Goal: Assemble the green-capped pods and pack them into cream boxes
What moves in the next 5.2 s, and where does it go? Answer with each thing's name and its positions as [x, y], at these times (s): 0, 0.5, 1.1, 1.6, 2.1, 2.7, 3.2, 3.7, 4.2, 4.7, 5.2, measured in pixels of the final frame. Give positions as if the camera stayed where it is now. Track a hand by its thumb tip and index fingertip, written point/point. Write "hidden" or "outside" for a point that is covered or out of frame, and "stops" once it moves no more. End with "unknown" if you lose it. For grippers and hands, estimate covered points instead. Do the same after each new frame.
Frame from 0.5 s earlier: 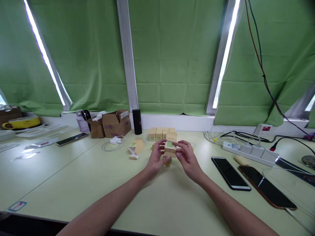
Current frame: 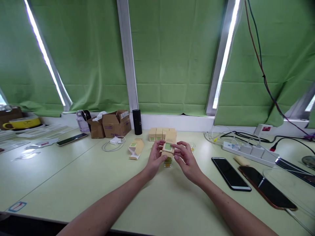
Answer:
cream cardboard box with green label: [169, 146] [168, 145] [170, 145] [171, 145] [170, 145] [170, 145] [169, 144] [171, 139] [159, 142] [158, 144] [166, 154]
clear pod with green cap: [168, 162] [168, 162] [168, 162] [168, 162] [168, 162] [168, 162] [168, 162] [168, 162] [168, 162] [167, 161] [178, 158]
left hand: [168, 155]/[164, 143] [168, 154]/[164, 144] [170, 155]/[165, 144] [169, 154]/[166, 145] [169, 153]/[167, 145] [169, 153]/[166, 146] [169, 153]/[166, 148] [167, 152]/[165, 142] [163, 148]/[158, 141] [159, 145]/[154, 139] [166, 153]/[161, 144]
right hand: [176, 154]/[172, 146] [174, 156]/[171, 147] [175, 155]/[173, 145] [175, 154]/[173, 146] [175, 154]/[173, 146] [176, 154]/[172, 147] [177, 153]/[172, 150] [175, 156]/[169, 147] [171, 165]/[165, 150] [171, 164]/[169, 151] [182, 160]/[179, 149]

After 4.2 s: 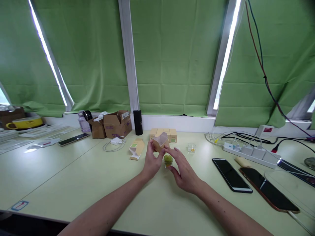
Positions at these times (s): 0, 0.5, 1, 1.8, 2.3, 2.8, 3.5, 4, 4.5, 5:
cream cardboard box with green label: [160, 143] [159, 144] [167, 154] [169, 159] [170, 161] [172, 165] [173, 167] stops
clear pod with green cap: [168, 161] [168, 161] [178, 158] [179, 158] [184, 150] [180, 145] [178, 151] [174, 157] [173, 159] [172, 160]
left hand: [164, 148]/[158, 142] [159, 145]/[154, 139] [166, 154]/[161, 144] [166, 153]/[168, 151] [166, 151]/[167, 148] [168, 154]/[171, 148] [163, 160]/[170, 148] stops
right hand: [172, 166]/[166, 150] [172, 165]/[169, 151] [183, 161]/[180, 150] [182, 160]/[180, 150] [184, 152]/[186, 144] [183, 147]/[188, 139] [180, 153]/[181, 145] [177, 159]/[176, 153] [176, 160]/[175, 159] [176, 156]/[174, 159]

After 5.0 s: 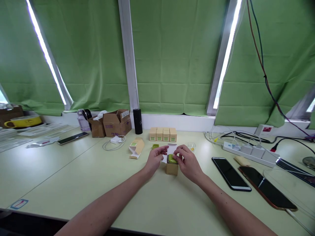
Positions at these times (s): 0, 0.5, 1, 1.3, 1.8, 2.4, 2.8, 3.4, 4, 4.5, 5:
left hand: [162, 160]/[169, 148] [162, 160]/[169, 147] [162, 160]/[169, 148] [163, 159]/[169, 147] [163, 156]/[169, 148] [169, 156]/[169, 147] [171, 157]/[169, 147] [171, 158]/[169, 147] [171, 158]/[168, 147] [170, 158]/[166, 147] [170, 158]/[169, 157]
right hand: [176, 155]/[174, 158] [175, 158]/[172, 160] [175, 159]/[172, 163] [179, 153]/[176, 154] [183, 155]/[182, 148] [183, 159]/[181, 149] [183, 159]/[181, 149] [180, 158]/[180, 149] [175, 158]/[178, 151] stops

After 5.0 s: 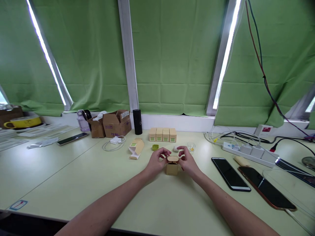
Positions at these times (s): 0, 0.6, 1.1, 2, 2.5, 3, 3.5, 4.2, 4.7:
cream cardboard box with green label: [172, 166] [172, 166] [171, 167] [171, 167] [172, 166] [172, 163] [173, 161] [173, 159] [172, 159]
left hand: [170, 159]/[169, 157] [166, 159]/[169, 157] [168, 162]/[169, 162] [168, 166]/[169, 167] [167, 159]/[170, 160] [163, 153]/[165, 156] [164, 158]/[168, 155] [162, 158]/[164, 160] [161, 158]/[163, 159]
right hand: [176, 159]/[177, 151] [180, 161]/[178, 160] [178, 163]/[177, 162] [179, 165]/[177, 165] [180, 168]/[176, 163] [183, 160]/[179, 152] [183, 161]/[178, 152] [185, 165]/[182, 158] [176, 163]/[174, 151]

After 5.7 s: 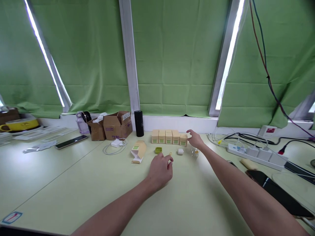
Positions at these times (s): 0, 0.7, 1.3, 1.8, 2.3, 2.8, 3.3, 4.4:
green plastic cap: [158, 150] [158, 150] [158, 150] [159, 150] [160, 150] [168, 154] [174, 158] [177, 160]
left hand: [170, 163]/[173, 162] [171, 164]/[173, 164] [171, 167]/[174, 167] [161, 156]/[165, 152] [158, 155]/[160, 147] [164, 159]/[170, 152] [174, 164]/[175, 154] [175, 154]/[177, 168]
right hand: [188, 138]/[186, 133] [184, 141]/[184, 139] [188, 141]/[185, 137] [180, 169]/[179, 169] [179, 170]/[178, 169] [180, 171]/[178, 167] [182, 167]/[181, 160] [184, 164]/[180, 154]

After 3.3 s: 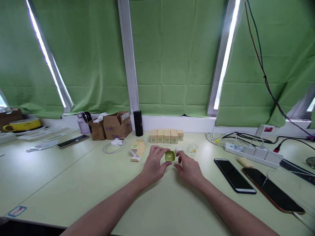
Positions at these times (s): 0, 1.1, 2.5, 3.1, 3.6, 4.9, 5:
green plastic cap: [170, 156] [172, 158] [166, 152] [161, 149] [161, 149] [168, 154] [169, 156]
small yellow insert: hidden hidden hidden [168, 154] [170, 155] [179, 156] [179, 156]
left hand: [169, 162]/[170, 152] [170, 151]/[173, 165] [168, 158]/[166, 147] [162, 153]/[162, 145] [162, 153]/[161, 145] [170, 160]/[167, 150] [171, 162]/[167, 151]
right hand: [178, 165]/[177, 158] [179, 162]/[175, 151] [174, 163]/[173, 159] [171, 154]/[169, 155] [174, 156]/[172, 158] [180, 156]/[182, 157] [179, 157]/[181, 157]

